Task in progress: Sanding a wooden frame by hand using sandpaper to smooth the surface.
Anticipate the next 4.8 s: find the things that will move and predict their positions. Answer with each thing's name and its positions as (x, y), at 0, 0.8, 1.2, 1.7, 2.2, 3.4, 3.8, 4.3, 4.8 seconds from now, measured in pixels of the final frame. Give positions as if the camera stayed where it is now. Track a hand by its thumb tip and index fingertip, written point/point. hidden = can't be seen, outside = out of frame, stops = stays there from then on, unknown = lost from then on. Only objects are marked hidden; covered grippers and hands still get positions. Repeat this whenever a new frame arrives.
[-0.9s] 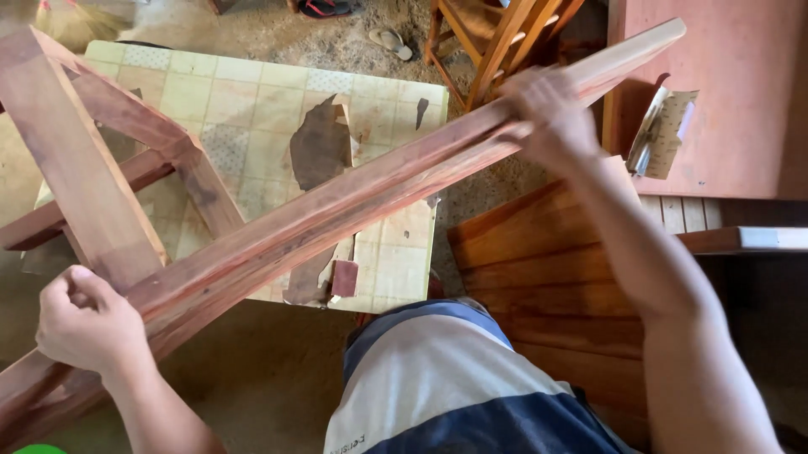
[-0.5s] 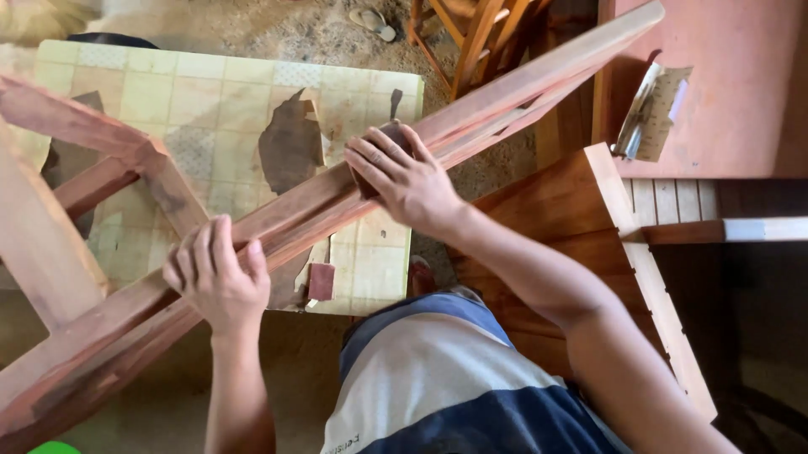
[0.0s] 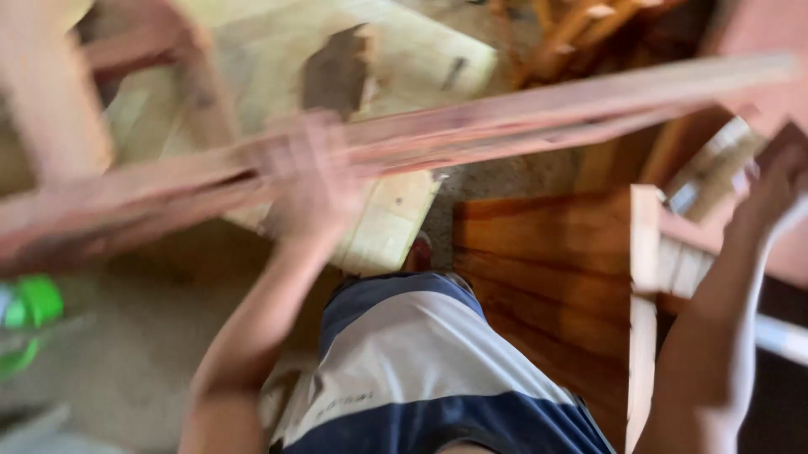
dark brown sandpaper piece: (783, 149) (463, 147) (306, 177) (206, 209) (187, 218) (531, 88) (426, 154) (333, 172) (28, 247)
left hand: (384, 171)/(339, 120) (174, 242)/(133, 221) (188, 216)/(162, 187) (182, 222)/(152, 194) (176, 225)/(137, 198) (285, 204)/(270, 176) (268, 194)/(257, 164) (213, 305)/(213, 308) (187, 382)/(186, 373)
right hand: (795, 147)/(795, 135) (466, 147)/(455, 131) (314, 174)/(288, 160) (225, 203)/(187, 194) (185, 229)/(168, 211) (525, 85)/(526, 91) (426, 152)/(413, 152) (337, 171)/(321, 166) (55, 250)/(12, 244)

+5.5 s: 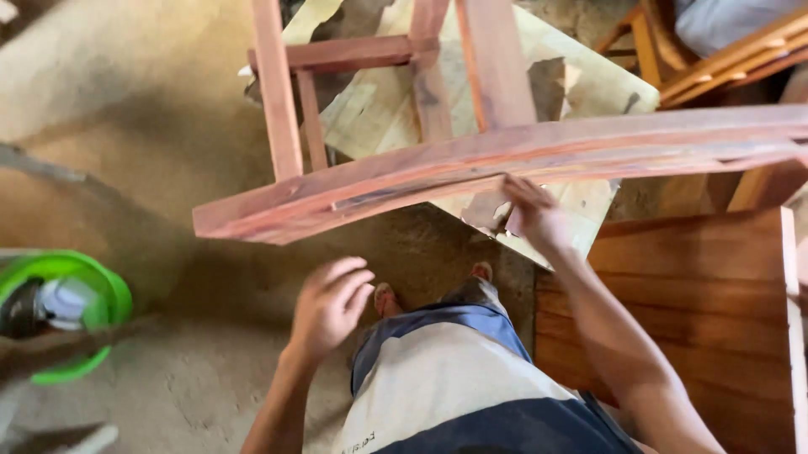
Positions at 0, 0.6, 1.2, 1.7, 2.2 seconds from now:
dark brown sandpaper piece: (518, 192) (371, 181) outside outside (789, 112)
left hand: (370, 287)/(373, 277) (377, 197)/(337, 155) (421, 174)/(374, 154) (572, 154)/(556, 114) (596, 140)/(554, 123)
right hand: (536, 213)/(509, 186) (378, 204)/(367, 170) (796, 104)/outside outside (781, 107)/(783, 96)

